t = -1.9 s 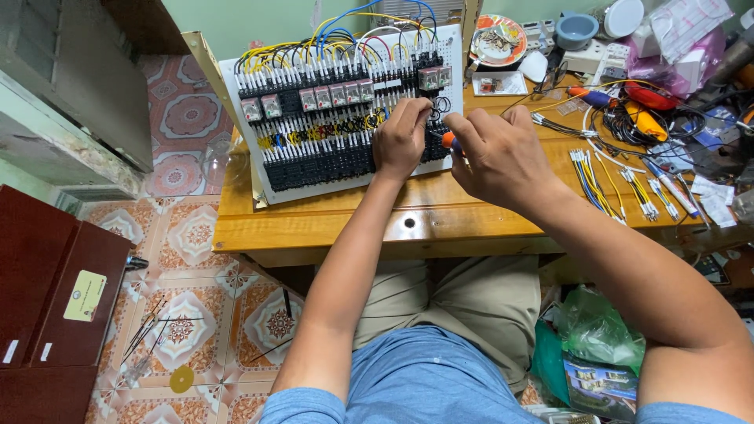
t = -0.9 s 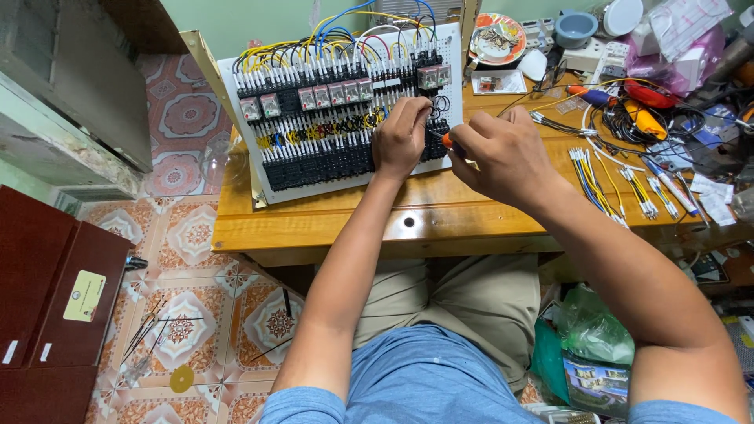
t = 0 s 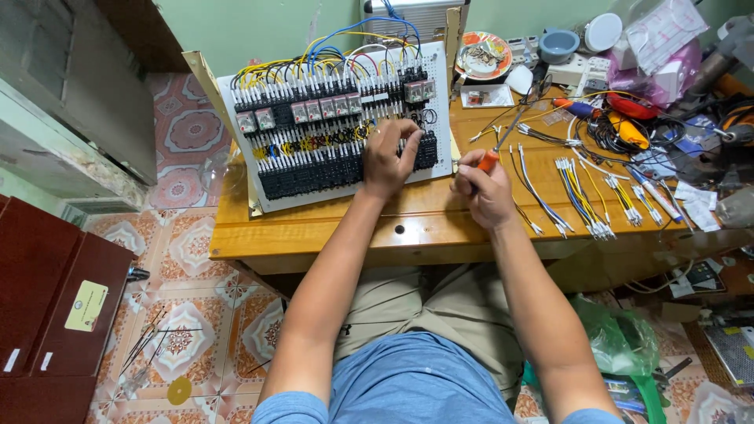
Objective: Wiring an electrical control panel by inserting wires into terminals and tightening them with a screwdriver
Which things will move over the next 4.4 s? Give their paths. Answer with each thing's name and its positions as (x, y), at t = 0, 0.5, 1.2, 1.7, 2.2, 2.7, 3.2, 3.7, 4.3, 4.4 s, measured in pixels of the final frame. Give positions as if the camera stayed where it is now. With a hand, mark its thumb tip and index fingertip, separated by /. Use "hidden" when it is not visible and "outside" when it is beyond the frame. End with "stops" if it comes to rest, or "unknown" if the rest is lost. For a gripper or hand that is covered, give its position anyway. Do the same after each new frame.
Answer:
orange and blue screwdriver: (489, 160) (459, 178) (469, 178) (454, 187) (456, 189) (459, 193) (457, 191) stops
short black wire with white ends: hidden (436, 180) (429, 178) (422, 187) (422, 190) stops
left hand: (418, 132)/(417, 133) (436, 180)/(433, 180) (422, 174)/(423, 165) (422, 174)/(418, 173) (419, 174)/(413, 175) (419, 173)/(413, 174) (420, 180)/(414, 177) (426, 184)/(419, 180) (423, 179)/(419, 184) (421, 179)/(419, 186)
right hand: (461, 167)/(462, 159) (439, 180)/(435, 188) (437, 180)/(439, 182) (428, 194)/(429, 192) (429, 192)/(432, 198) (431, 197)/(434, 207) (431, 195)/(434, 204) (431, 195)/(434, 204) (433, 191)/(434, 198) (434, 191)/(436, 196)

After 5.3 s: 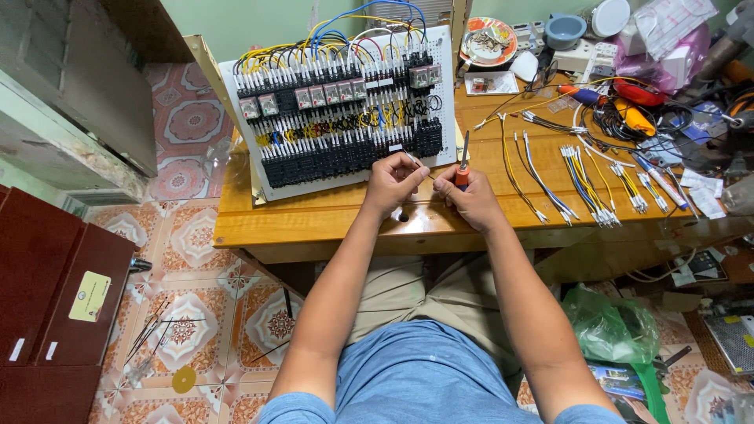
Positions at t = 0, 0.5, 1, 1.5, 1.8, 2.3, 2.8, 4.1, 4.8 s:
orange and blue screwdriver: (462, 175) (460, 177) (462, 175) (458, 178) (457, 182) (458, 181) (458, 181) (511, 147) (580, 110)
left hand: (427, 169)/(422, 169) (428, 170)/(425, 167) (430, 174)/(428, 173) (427, 168)/(426, 174) (426, 168)/(423, 175) (423, 165)/(420, 175) (423, 164)/(417, 173) (436, 178)/(431, 168) (442, 188)/(430, 188)
right hand: (435, 181)/(436, 184) (433, 183)/(435, 186) (434, 181)/(436, 185) (431, 182)/(434, 189) (430, 187)/(431, 192) (431, 184)/(432, 191) (431, 183)/(432, 190) (499, 156)/(501, 151) (567, 120)/(574, 114)

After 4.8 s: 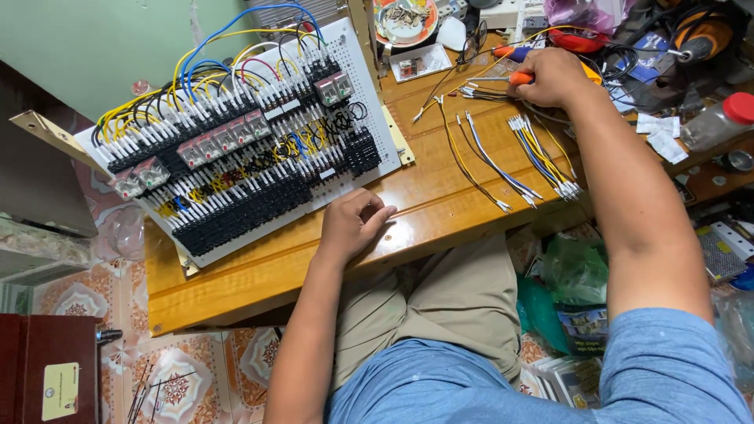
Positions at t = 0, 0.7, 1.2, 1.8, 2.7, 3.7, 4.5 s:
orange and blue screwdriver: (520, 78) (517, 52) (452, 100) (352, 121) hidden hidden (334, 125)
left hand: (392, 209)/(380, 212) (392, 208)/(380, 212) (358, 181)/(358, 176) (332, 125)/(334, 129) (334, 130)/(330, 136) (336, 129)/(330, 137) (338, 133)/(338, 128)
right hand: (509, 91)/(515, 82) (508, 75)/(524, 53) (461, 95)/(470, 85) (358, 124)/(358, 124) (328, 131)/(318, 122) (328, 135)/(339, 130) (356, 138)/(332, 107)

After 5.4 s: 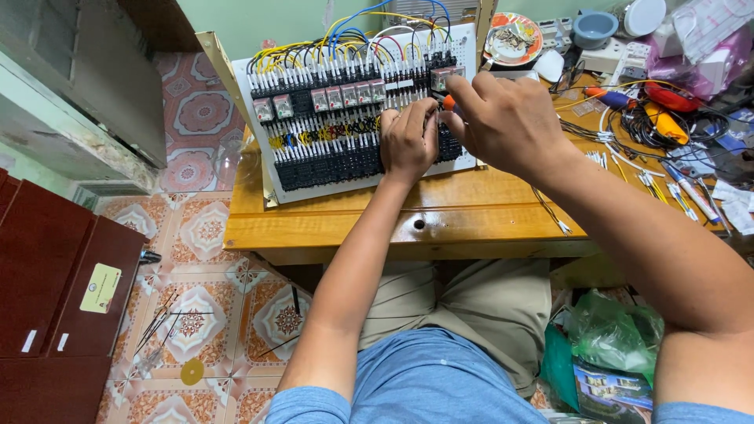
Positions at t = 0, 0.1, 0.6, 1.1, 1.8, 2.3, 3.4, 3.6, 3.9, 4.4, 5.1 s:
orange and blue screwdriver: (449, 102) (448, 104) (447, 100) (459, 108) (460, 142) hidden (452, 149) stops
right hand: (443, 108)/(453, 82) (465, 115)/(455, 88) (456, 96)/(452, 79) (467, 112)/(481, 116) (463, 149)/(472, 142) (458, 158)/(462, 150) (466, 158)/(464, 143) (457, 157)/(463, 140) (455, 159)/(460, 138) (455, 159)/(467, 146) (452, 153)/(462, 152)

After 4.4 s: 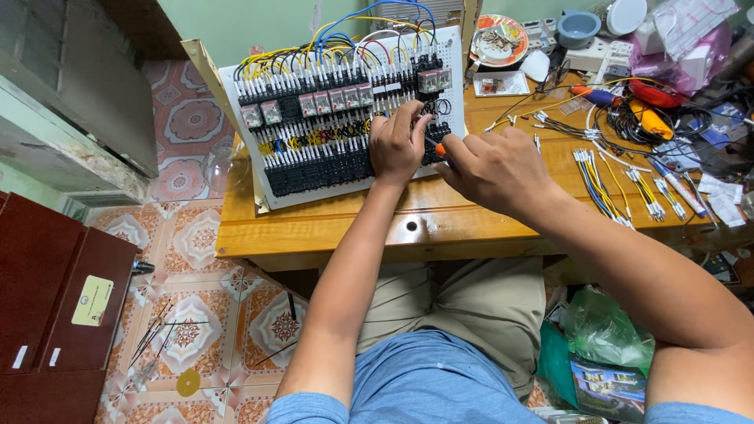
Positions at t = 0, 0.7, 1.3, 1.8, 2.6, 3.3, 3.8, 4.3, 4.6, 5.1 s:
orange and blue screwdriver: (441, 150) (438, 151) (476, 165) (475, 202) (475, 218) (473, 221) stops
short black wire with white ends: hidden hidden hidden (446, 176) (447, 179) (441, 188) (441, 187) (433, 194) (433, 192) (438, 188)
left hand: (432, 115)/(421, 107) (432, 114)/(423, 108) (432, 117)/(423, 110) (449, 173)/(445, 153) (438, 175)/(436, 160) (437, 171)/(438, 174) (431, 167)/(432, 168) (432, 172)/(430, 172) (428, 169)/(429, 170) (433, 168)/(436, 165)
right hand: (443, 160)/(454, 147) (440, 154)/(449, 153) (465, 148)/(474, 149) (452, 170)/(452, 168) (450, 190)/(455, 197) (442, 196)/(449, 201) (447, 192)/(450, 197) (434, 203)/(439, 203) (437, 200)/(441, 202) (439, 194)/(443, 198)

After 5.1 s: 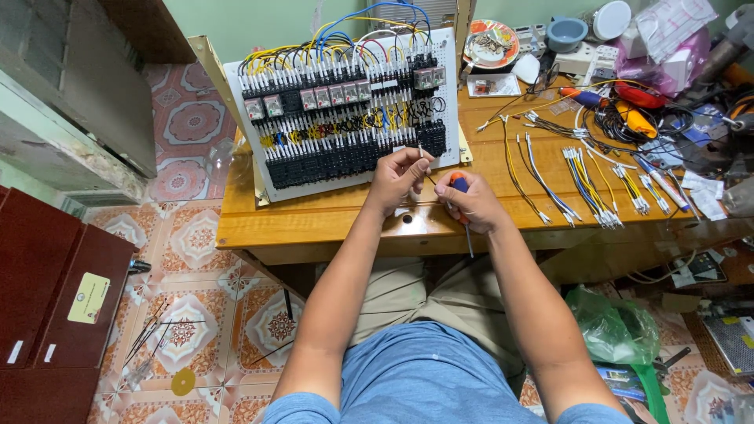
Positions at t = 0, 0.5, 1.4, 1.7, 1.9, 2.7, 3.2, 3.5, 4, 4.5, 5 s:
short black wire with white ends: (432, 180) (433, 178) (433, 178) (434, 174) (435, 176) (432, 177) (431, 175) (435, 175) (440, 173) (445, 177) (449, 171)
left hand: (427, 160)/(430, 157) (427, 157)/(426, 158) (430, 161)/(425, 176) (437, 169)/(430, 170) (435, 170)/(431, 167) (425, 158)/(424, 164) (425, 157)/(422, 162) (433, 167)/(430, 167) (436, 176)/(438, 173) (438, 184)/(444, 181) (437, 177)/(435, 178)
right hand: (434, 186)/(438, 190) (436, 185)/(439, 188) (434, 188)/(440, 187) (435, 186)/(440, 186) (435, 187)/(438, 187) (434, 190)/(437, 186) (432, 187)/(436, 183) (435, 185)/(439, 182) (442, 175)/(442, 175) (444, 178)/(446, 177) (453, 169)/(457, 168)

